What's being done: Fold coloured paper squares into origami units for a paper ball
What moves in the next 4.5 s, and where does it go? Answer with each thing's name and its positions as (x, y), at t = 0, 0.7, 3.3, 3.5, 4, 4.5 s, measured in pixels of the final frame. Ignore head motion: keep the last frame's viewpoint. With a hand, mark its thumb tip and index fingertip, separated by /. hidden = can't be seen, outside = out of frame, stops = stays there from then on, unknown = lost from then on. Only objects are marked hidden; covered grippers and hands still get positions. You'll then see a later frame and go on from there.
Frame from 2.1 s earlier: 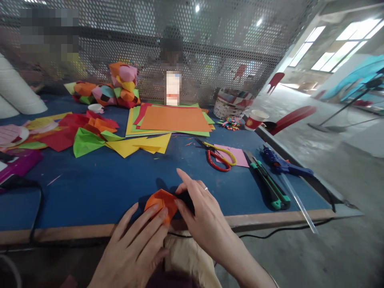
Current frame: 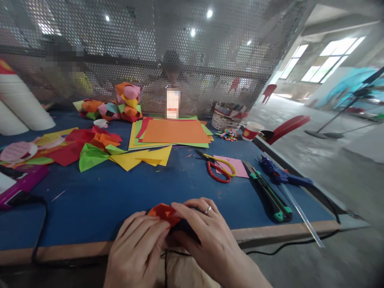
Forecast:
left hand: (155, 231)/(168, 226) (157, 220)/(160, 214) (160, 249)/(164, 230) (163, 247)/(164, 227) (156, 245)/(162, 227) (158, 253)/(157, 235)
right hand: (181, 222)/(170, 206) (178, 213)/(172, 195) (175, 208)/(180, 187) (176, 206)/(184, 181) (178, 207)/(182, 183) (176, 210)/(182, 183)

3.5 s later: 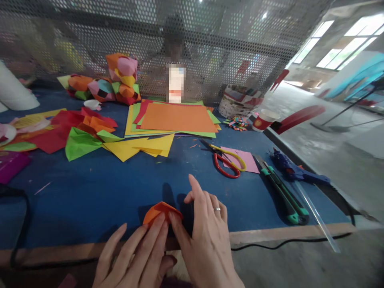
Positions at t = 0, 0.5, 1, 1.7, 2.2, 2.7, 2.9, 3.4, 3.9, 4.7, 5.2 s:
orange folded paper unit: (161, 214) (161, 215) (160, 215) (161, 213) (161, 217) (161, 213) (161, 213) (158, 232) (150, 232) (151, 231) (154, 229)
left hand: (164, 247)/(165, 226) (156, 247)/(162, 228) (158, 256)/(157, 238) (164, 245)/(166, 233) unknown
right hand: (180, 206)/(189, 177) (181, 206)/(187, 179) (179, 208)/(186, 179) (177, 210)/(183, 180) (186, 211)/(184, 183) (183, 212)/(176, 207) (183, 211)/(177, 211) (182, 214)/(168, 210) (180, 224)/(160, 229) (175, 226)/(161, 235) (169, 223)/(163, 223)

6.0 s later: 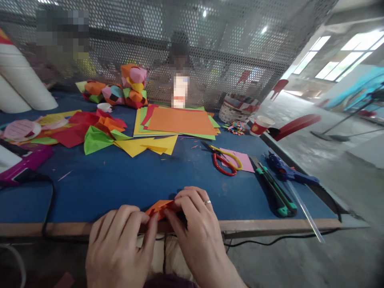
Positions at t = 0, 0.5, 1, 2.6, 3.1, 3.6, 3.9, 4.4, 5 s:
orange folded paper unit: (161, 210) (161, 210) (159, 208) (161, 207) (161, 208) (156, 213) (133, 196) (76, 162) (89, 162)
left hand: (155, 218)/(147, 227) (148, 215)/(145, 215) unknown
right hand: (171, 206)/(172, 212) (173, 204)/(177, 184) (173, 203)/(177, 181) (171, 205)/(174, 180) (183, 202)/(179, 182) (180, 204)/(176, 209) (177, 208)/(173, 203) (181, 210)/(176, 204) (197, 197)/(192, 183)

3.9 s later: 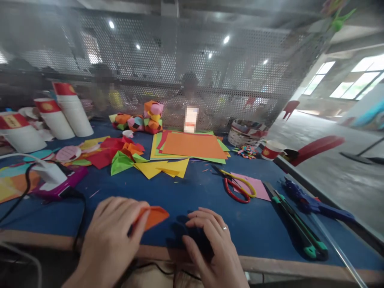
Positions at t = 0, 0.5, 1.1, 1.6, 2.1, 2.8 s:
orange folded paper unit: (153, 217) (110, 183) (120, 184) stops
yellow paper square: (173, 167) (173, 167) (177, 165) (183, 211) (181, 225) (187, 222)
left hand: (142, 208)/(146, 207) (153, 173)/(152, 166) (175, 170)/(171, 166) (170, 205)/(176, 186) (181, 237)/(172, 228) (167, 235)/(189, 231)
right hand: (190, 235)/(186, 228) (194, 238)/(189, 229) (210, 224)/(205, 209) (202, 222)/(189, 224) (209, 230)/(196, 239) (199, 237)/(187, 238)

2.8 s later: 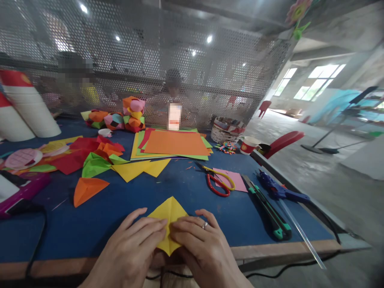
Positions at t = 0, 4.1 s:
right hand: (181, 237)/(168, 240) (199, 219)/(197, 200)

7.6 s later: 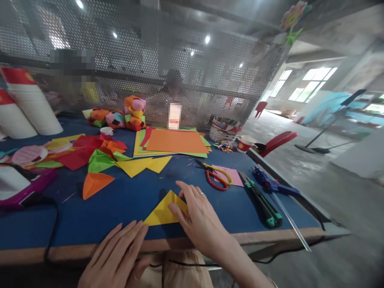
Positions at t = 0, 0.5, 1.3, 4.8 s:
yellow paper square: (169, 211) (165, 209) (164, 220) (166, 212)
left hand: (142, 253)/(146, 231) (130, 245)/(132, 218) (156, 235)/(155, 211) (158, 237)/(172, 224)
right hand: (172, 203)/(175, 185) (179, 210)/(166, 214) (188, 225)/(178, 230) (187, 201)/(183, 194)

